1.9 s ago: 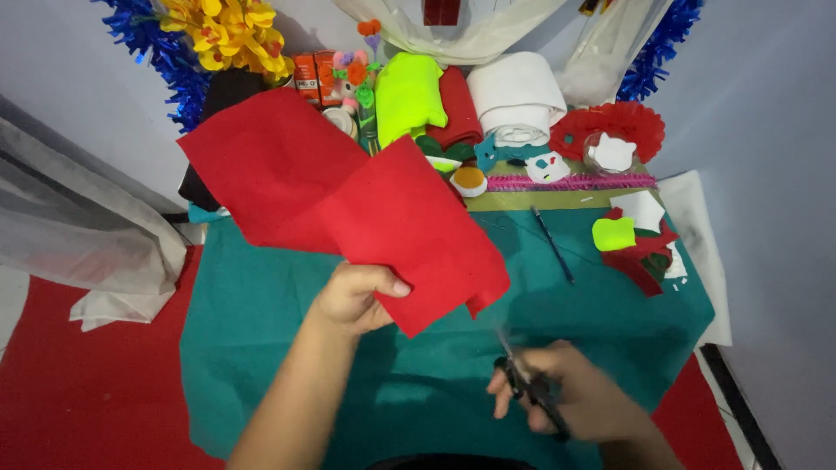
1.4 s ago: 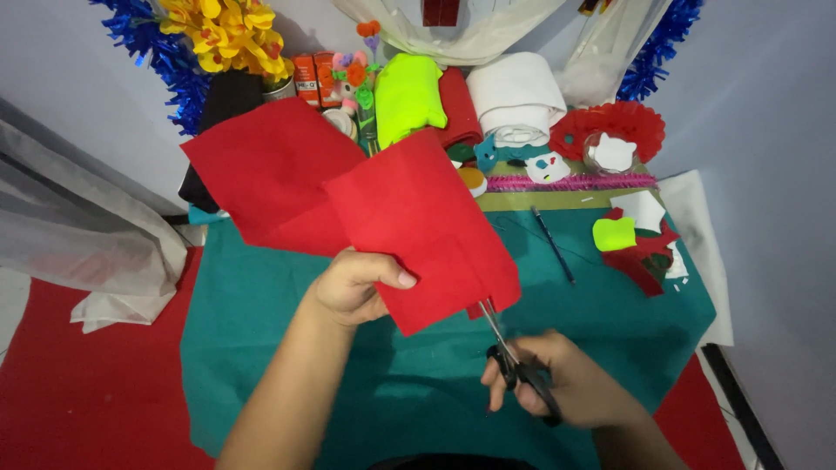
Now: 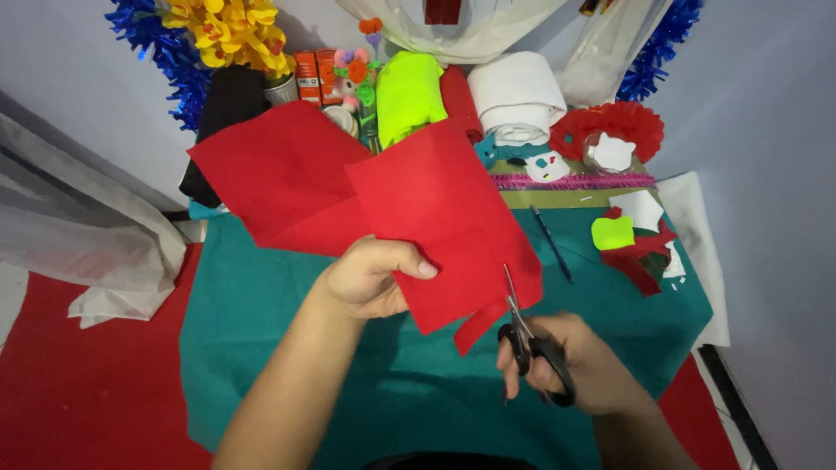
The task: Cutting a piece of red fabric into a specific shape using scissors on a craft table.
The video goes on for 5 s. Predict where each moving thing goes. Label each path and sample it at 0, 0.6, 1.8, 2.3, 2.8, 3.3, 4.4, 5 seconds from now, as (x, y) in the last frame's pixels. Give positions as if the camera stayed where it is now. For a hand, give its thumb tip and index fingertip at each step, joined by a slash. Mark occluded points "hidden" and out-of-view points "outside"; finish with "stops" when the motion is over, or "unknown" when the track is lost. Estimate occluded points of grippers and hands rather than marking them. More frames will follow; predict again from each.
left hand: (430, 268)/(459, 229) (433, 263)/(460, 223) (428, 276)/(457, 241) (429, 278)/(457, 240) (431, 284)/(459, 251) (429, 292)/(457, 261) (424, 291)/(455, 262) (418, 293)/(446, 266)
right hand: (526, 362)/(501, 367) (528, 364)/(505, 370) (526, 369)/(511, 373) (529, 371)/(515, 377) (536, 370)/(513, 376) (526, 364)/(506, 370) stops

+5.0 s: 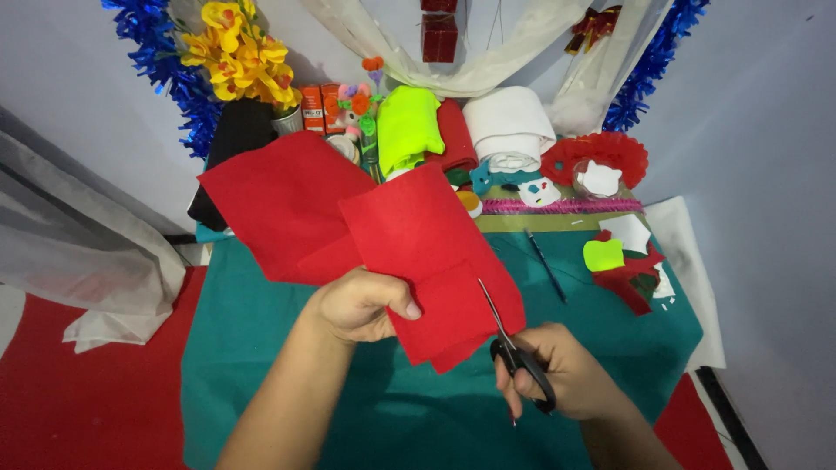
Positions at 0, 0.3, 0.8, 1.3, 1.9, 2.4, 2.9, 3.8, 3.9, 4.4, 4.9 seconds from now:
black-handled scissors: (509, 347) (509, 351) (506, 348) (506, 350) (506, 345) (505, 354) (501, 355) (491, 356) stops
left hand: (416, 310)/(442, 284) (414, 320)/(442, 295) (412, 326)/(440, 303) (408, 315)/(432, 284) (418, 283)/(397, 197) (401, 261)/(414, 238) (399, 264)/(417, 232) (398, 271)/(412, 252) (396, 272)/(408, 253) (397, 270)/(415, 245) (391, 272)/(414, 249)
right hand: (511, 378)/(500, 388) (512, 381)/(498, 389) (511, 377)/(495, 389) (512, 379)/(498, 389) (506, 371)/(497, 379) (513, 387)/(499, 394) (510, 389)/(496, 395) (500, 377)/(476, 390) (499, 377)/(474, 388) (497, 379)/(476, 389) (496, 390)/(475, 395)

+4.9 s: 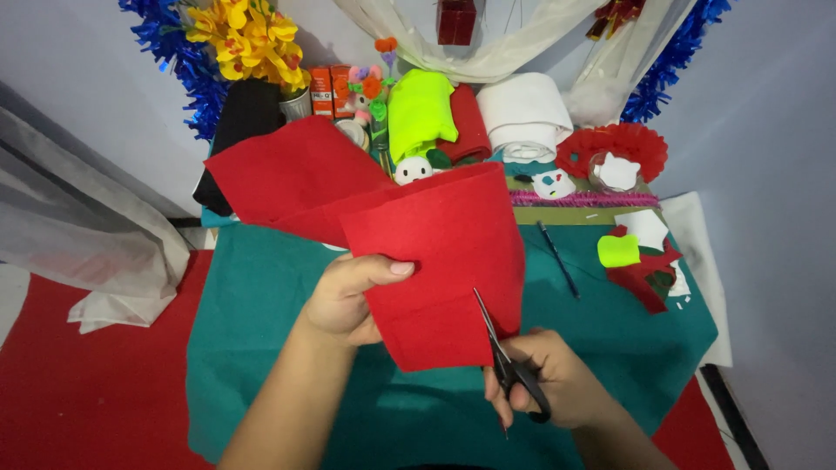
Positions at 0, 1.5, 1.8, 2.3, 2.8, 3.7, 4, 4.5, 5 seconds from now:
red felt sheet: (389, 231) (388, 226) (390, 226) (391, 224) (391, 226) (376, 212) (379, 216) (369, 230) (376, 230)
black-handled scissors: (503, 358) (508, 352) (506, 350) (505, 347) (502, 348) (516, 345) (510, 334) (490, 321) (493, 323)
left hand: (407, 267)/(431, 243) (410, 239)/(441, 227) (402, 243)/(428, 229) (396, 241)/(431, 221) (399, 241)/(423, 230) (446, 241)/(475, 250) (455, 224)/(474, 238) (454, 313)/(460, 321) (436, 273)/(416, 258)
right hand: (515, 392)/(490, 395) (529, 383)/(488, 387) (521, 382)/(488, 385) (518, 381)/(488, 384) (510, 380)/(487, 387) (513, 371)/(516, 385) (515, 359)/(494, 365) (499, 302)/(488, 346) (490, 335)/(454, 334)

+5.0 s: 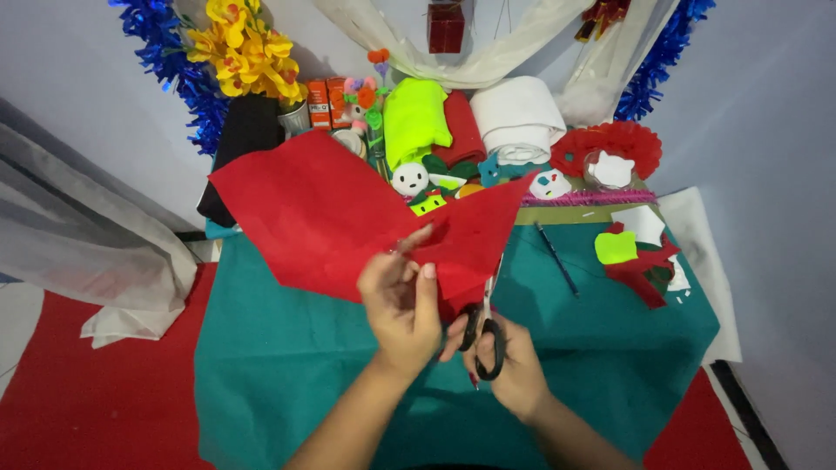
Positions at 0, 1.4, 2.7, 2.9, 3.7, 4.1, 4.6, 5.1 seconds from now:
black-handled scissors: (486, 320) (503, 332) (507, 324) (507, 327) (512, 329) (511, 327) (508, 325) (504, 325)
left hand: (426, 272)/(404, 257) (468, 273)/(454, 234) (460, 271)/(441, 234) (459, 276)/(444, 226) (473, 295)/(454, 239) (479, 298)/(460, 241) (479, 293)/(453, 242) (477, 291)/(432, 231)
right hand: (482, 332)/(449, 333) (520, 357)/(467, 367) (530, 353)/(472, 358) (535, 361)/(473, 366) (524, 358)/(491, 362) (524, 356)/(493, 362) (522, 357)/(499, 365) (513, 354)/(495, 362)

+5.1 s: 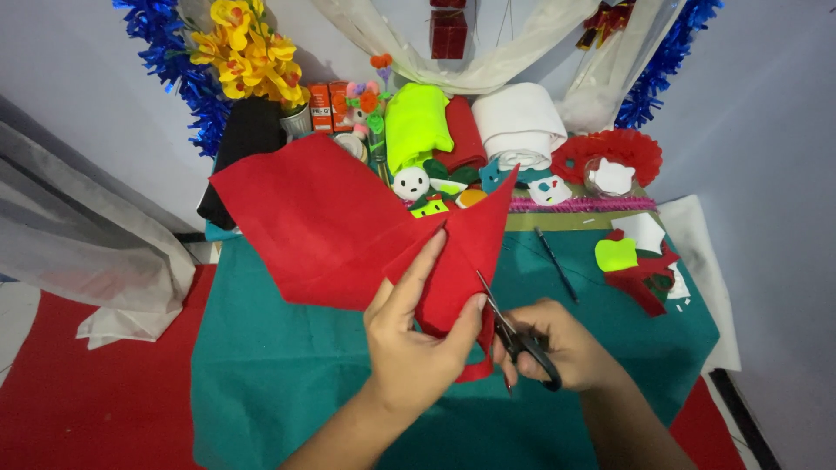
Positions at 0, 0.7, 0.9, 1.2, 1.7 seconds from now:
left hand: (481, 294)/(437, 233) (489, 301)/(447, 242) (491, 303)/(449, 242) (489, 299)/(450, 239) (484, 295)/(461, 239)

